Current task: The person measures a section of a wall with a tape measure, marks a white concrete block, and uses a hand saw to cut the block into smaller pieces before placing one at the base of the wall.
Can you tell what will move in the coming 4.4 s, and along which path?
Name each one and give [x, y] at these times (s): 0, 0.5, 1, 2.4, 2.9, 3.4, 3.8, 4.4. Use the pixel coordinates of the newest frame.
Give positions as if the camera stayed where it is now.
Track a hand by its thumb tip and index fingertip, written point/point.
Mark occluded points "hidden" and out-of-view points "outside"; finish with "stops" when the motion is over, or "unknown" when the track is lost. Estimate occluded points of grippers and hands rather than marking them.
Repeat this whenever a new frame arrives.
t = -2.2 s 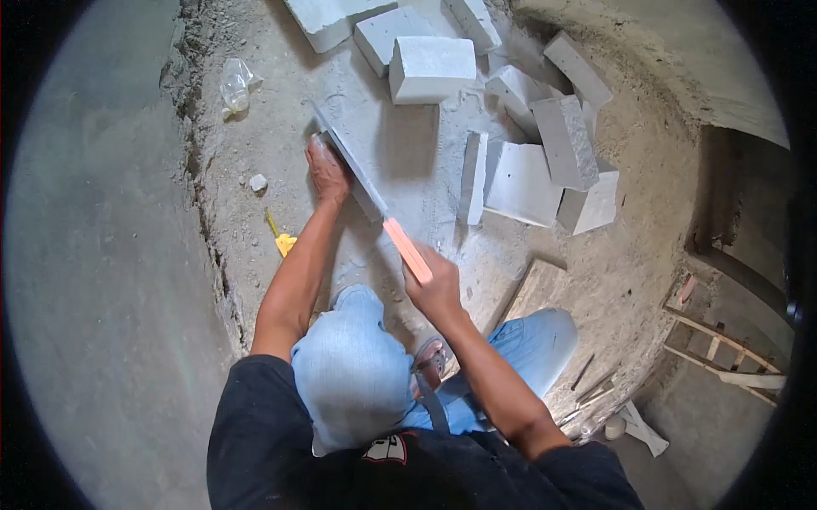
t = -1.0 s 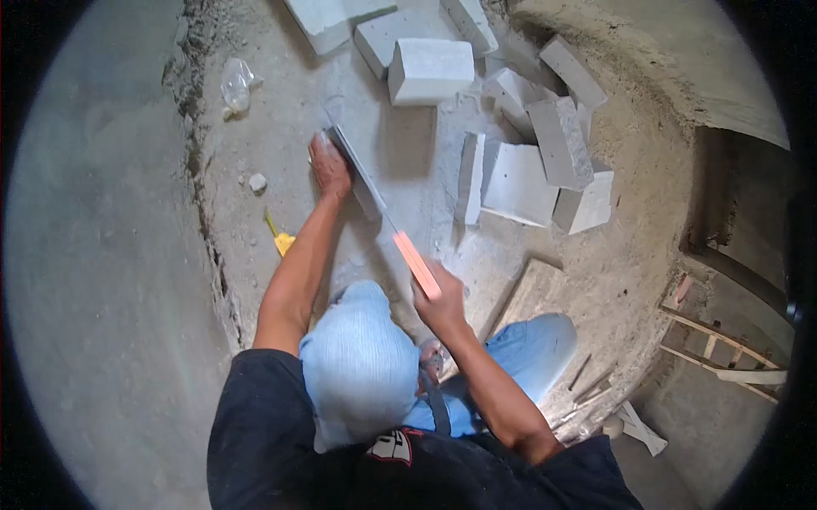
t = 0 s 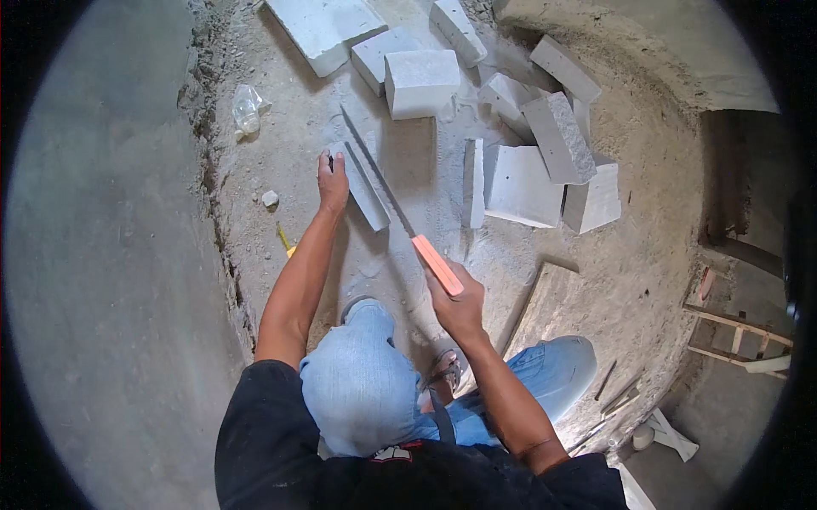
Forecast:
hand saw with orange handle: [394, 207] [375, 184] [379, 184] [379, 214] [381, 202] [380, 195] [380, 221] [386, 225]
right hand: [432, 273]/[435, 263] [407, 258]/[410, 246] [408, 259]/[409, 245] [415, 277]/[414, 258] [414, 275]/[414, 258] [415, 279]/[414, 258] [418, 285]/[416, 263] [421, 292]/[422, 271]

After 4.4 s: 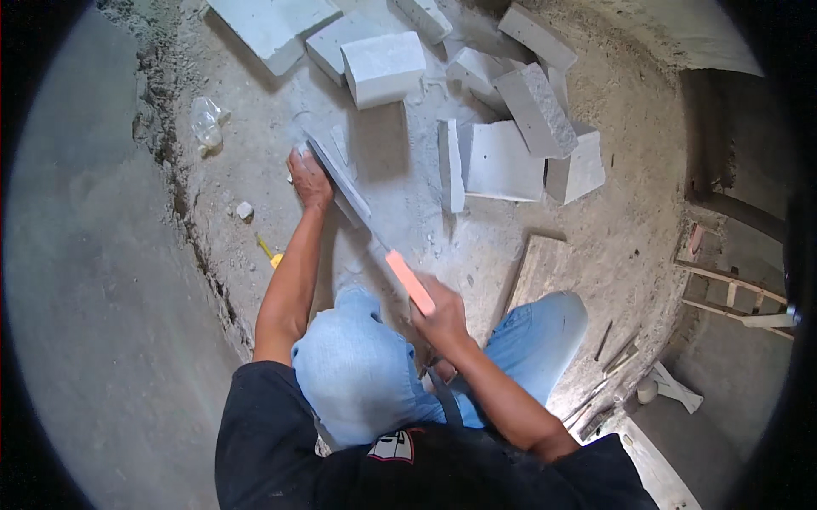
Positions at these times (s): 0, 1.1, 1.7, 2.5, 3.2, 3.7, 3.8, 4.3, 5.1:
hand saw with orange handle: [369, 224] [385, 209] [365, 193] [381, 216] [385, 201] [363, 197] [351, 196] [333, 196] [343, 198]
thin white concrete block piece: [336, 186] [344, 181] [330, 165] [325, 163] [315, 179] [320, 166] [313, 166] stops
left hand: [308, 153]/[298, 149] [333, 164]/[312, 142] [331, 177]/[303, 133] [329, 187]/[307, 144] [287, 164]/[284, 151] [299, 159]/[301, 159] [306, 165]/[305, 164] [310, 172]/[300, 165] [309, 171]/[301, 166]
right hand: [412, 288]/[411, 266] [431, 282]/[431, 268] [410, 270]/[413, 254] [427, 283]/[429, 266] [431, 279]/[435, 264] [396, 262]/[401, 248] [390, 260]/[395, 246] [379, 261]/[383, 246] [385, 275]/[386, 247]

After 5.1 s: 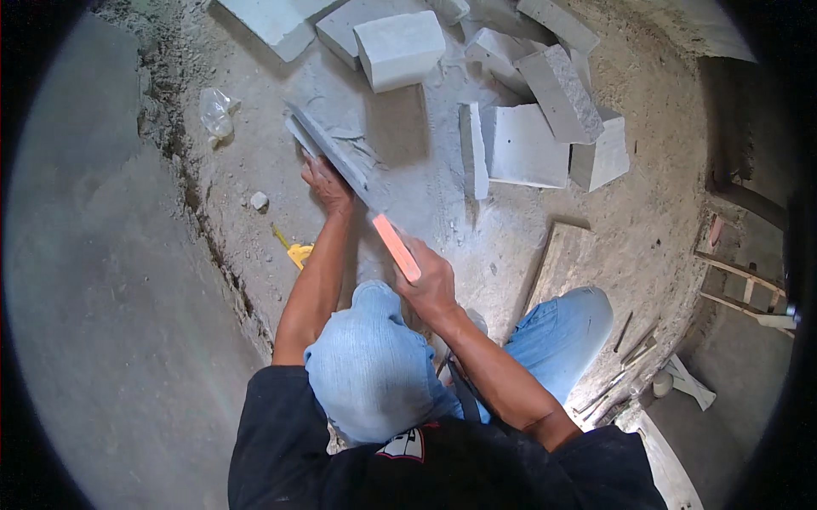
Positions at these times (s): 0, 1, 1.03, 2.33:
hand saw with orange handle: [359, 187] [369, 192] [377, 197] [380, 208]
right hand: [405, 267]/[405, 239] [422, 278]/[421, 254] stops

